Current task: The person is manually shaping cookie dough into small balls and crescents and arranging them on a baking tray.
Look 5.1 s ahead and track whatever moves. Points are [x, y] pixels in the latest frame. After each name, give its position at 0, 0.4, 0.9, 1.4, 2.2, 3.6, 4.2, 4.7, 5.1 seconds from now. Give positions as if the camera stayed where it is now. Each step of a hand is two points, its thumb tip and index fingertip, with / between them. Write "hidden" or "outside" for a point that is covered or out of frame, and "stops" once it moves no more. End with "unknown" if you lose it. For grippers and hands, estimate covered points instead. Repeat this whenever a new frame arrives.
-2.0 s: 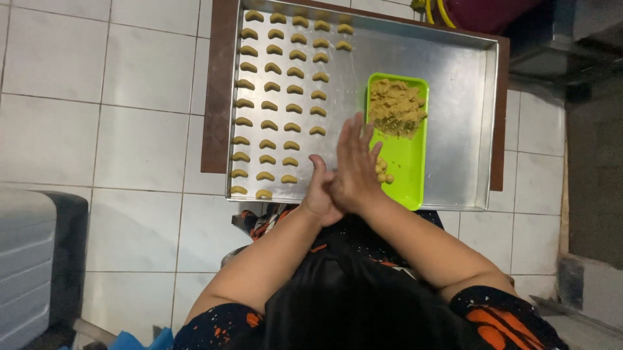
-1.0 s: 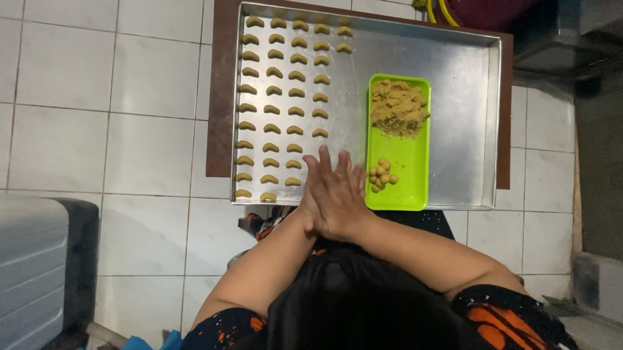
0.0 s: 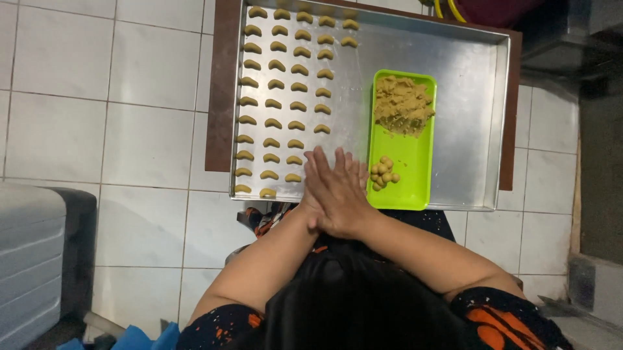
left hand: [311, 220]/[306, 164] [310, 214]/[316, 158] [306, 152]/[351, 149] [306, 154]/[352, 154] [307, 156]/[341, 143] [308, 146]/[358, 148] [317, 218]/[306, 161] [306, 153]/[357, 150] [306, 156]/[353, 152]
right hand: [317, 203]/[323, 151] [320, 211]/[330, 153] [309, 228]/[314, 162] [315, 223]/[322, 165] [321, 197]/[327, 146] [400, 114]/[405, 104] [321, 204]/[323, 152] [318, 229]/[318, 167] [330, 197]/[344, 146]

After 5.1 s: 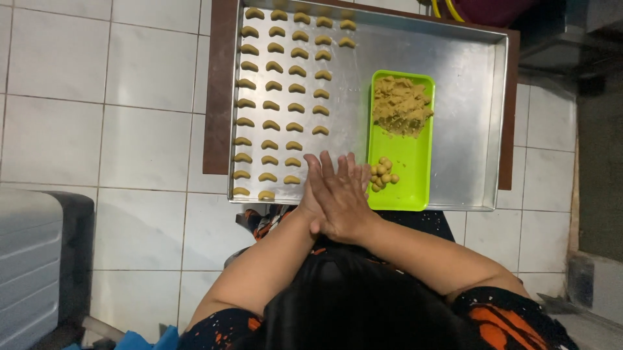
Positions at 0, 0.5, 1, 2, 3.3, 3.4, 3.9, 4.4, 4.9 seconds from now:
left hand: [304, 158]/[351, 153] [302, 155]/[353, 153] [301, 152]/[354, 149] [308, 152]/[363, 153] [299, 149]/[361, 147] [306, 156]/[360, 156] [307, 154]/[346, 162] [342, 157]/[357, 164] [337, 158]/[354, 164]
right hand: [328, 198]/[341, 147] [316, 229]/[320, 168] [323, 216]/[329, 163] [319, 176]/[336, 130] [337, 184]/[348, 142] [338, 174]/[348, 135] [341, 204]/[336, 190] [398, 166]/[395, 155] [394, 132]/[404, 120]

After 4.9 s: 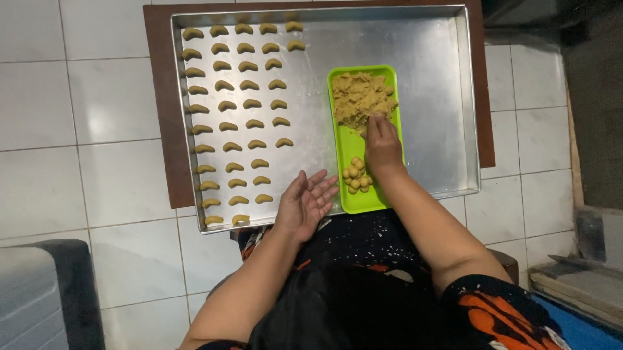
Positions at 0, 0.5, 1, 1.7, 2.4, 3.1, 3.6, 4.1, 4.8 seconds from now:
small yellow dough ball: hidden hidden [307, 195] [302, 207] hidden hidden hidden hidden hidden
left hand: [301, 171]/[324, 170] [302, 172]/[326, 173] [279, 166]/[322, 163] [263, 169]/[324, 165] [250, 175]/[292, 165] [262, 171]/[286, 142] [254, 165]/[309, 152] [257, 172]/[302, 166] [268, 179]/[325, 164]
right hand: [362, 129]/[370, 116] [367, 133]/[369, 135] [327, 212]/[312, 190] [310, 192]/[308, 184] [283, 243]/[280, 178] [282, 214]/[294, 154] [280, 227]/[276, 158] [282, 245]/[270, 185] [298, 178]/[315, 130]

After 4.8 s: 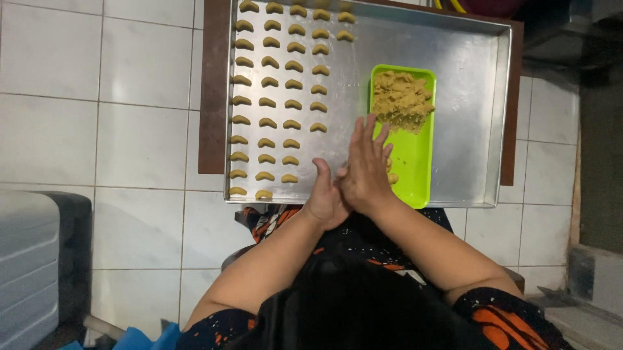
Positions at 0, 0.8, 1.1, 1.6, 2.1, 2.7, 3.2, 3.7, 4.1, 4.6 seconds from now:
left hand: [308, 162]/[362, 157] [298, 150]/[369, 144] [312, 220]/[308, 161] [297, 188]/[350, 153] [309, 160]/[351, 158] [307, 163]/[362, 164] [306, 155]/[367, 156] [305, 160]/[361, 163] [299, 188]/[351, 151] [315, 162]/[342, 152]
right hand: [335, 166]/[359, 122] [339, 204]/[352, 146] [319, 201]/[329, 144] [313, 234]/[312, 169] [316, 240]/[316, 173] [341, 201]/[354, 146] [346, 205]/[357, 150] [339, 215]/[344, 152] [321, 227]/[318, 166] [314, 225]/[313, 167]

